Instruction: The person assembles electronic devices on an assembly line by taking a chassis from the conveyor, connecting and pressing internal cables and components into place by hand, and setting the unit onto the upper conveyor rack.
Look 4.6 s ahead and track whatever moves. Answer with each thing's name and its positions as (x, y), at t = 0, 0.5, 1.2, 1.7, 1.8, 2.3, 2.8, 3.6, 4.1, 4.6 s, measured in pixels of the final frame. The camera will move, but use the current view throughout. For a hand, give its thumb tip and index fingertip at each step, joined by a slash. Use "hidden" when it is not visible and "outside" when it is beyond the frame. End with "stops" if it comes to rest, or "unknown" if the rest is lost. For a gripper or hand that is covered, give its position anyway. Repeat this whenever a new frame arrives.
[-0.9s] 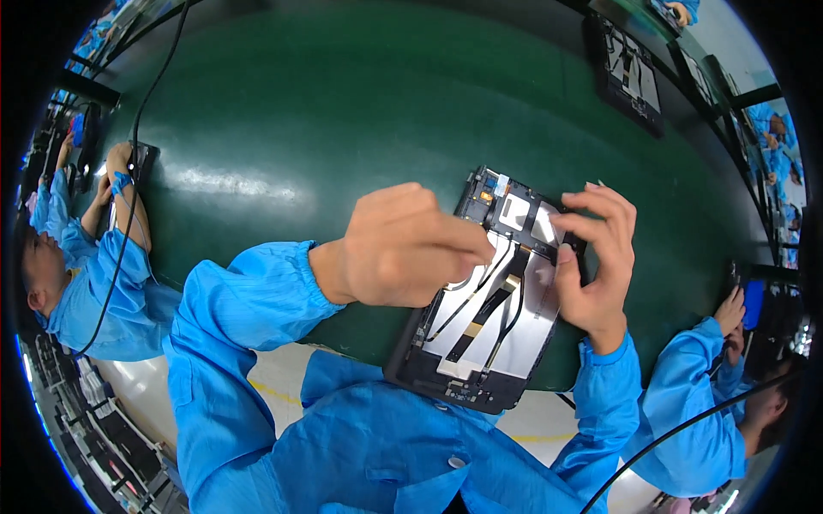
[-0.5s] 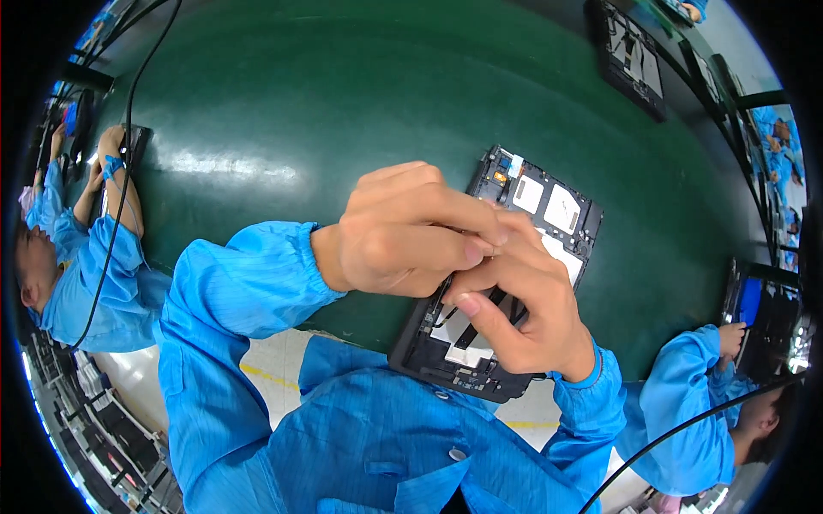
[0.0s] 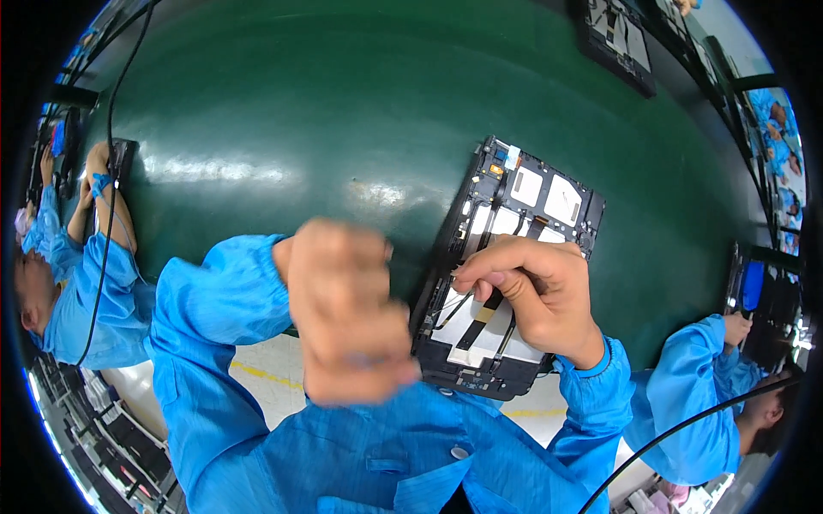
open tablet chassis on black tray: (509, 270) (509, 267) (507, 271) (511, 271) (513, 271) (518, 269) (522, 264) (530, 255) (526, 246) (536, 259)
left hand: (407, 319)/(411, 338) (410, 351)/(418, 314) (409, 343)/(409, 288) (414, 337)/(416, 268) (410, 340)/(415, 269) (412, 339)/(418, 274) (419, 331)/(418, 273) (417, 296)/(419, 268) (431, 268)/(436, 237) (432, 224)/(452, 200)
right hand: (496, 267)/(459, 273) (492, 257)/(461, 255) (485, 251)/(466, 189) (483, 244)/(517, 146) (482, 244)/(511, 146) (486, 242)/(510, 153) (484, 240)/(504, 151) (493, 230)/(513, 144) (507, 218)/(507, 151) (517, 194)/(505, 148)

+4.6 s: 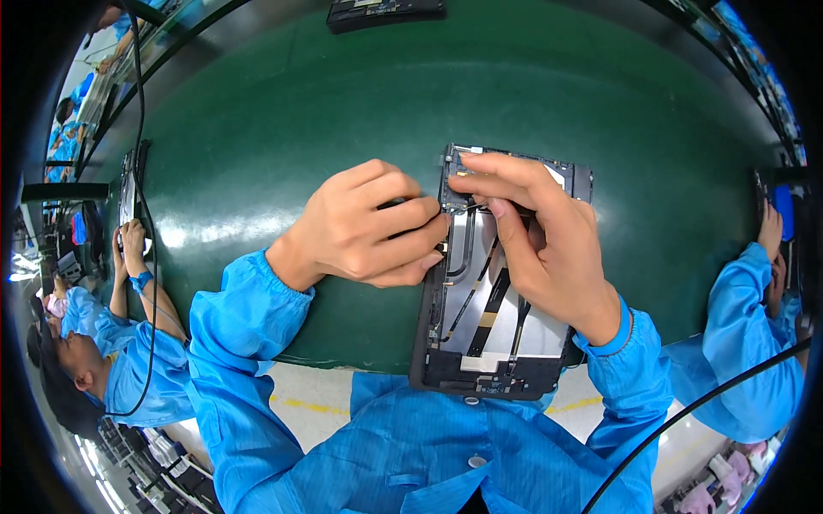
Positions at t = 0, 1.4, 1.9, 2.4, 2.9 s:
open tablet chassis on black tray: (505, 271) (543, 293) (529, 180) outside outside
left hand: (428, 246)/(440, 218) (455, 301)/(477, 233) (463, 309)/(526, 305) (404, 39)/(409, 3) (237, 46)/(203, 69)
right hand: (498, 197)/(469, 157) (575, 152)/(567, 107) (598, 124)/(602, 90) (604, 138)/(609, 102) (594, 149)/(598, 108)

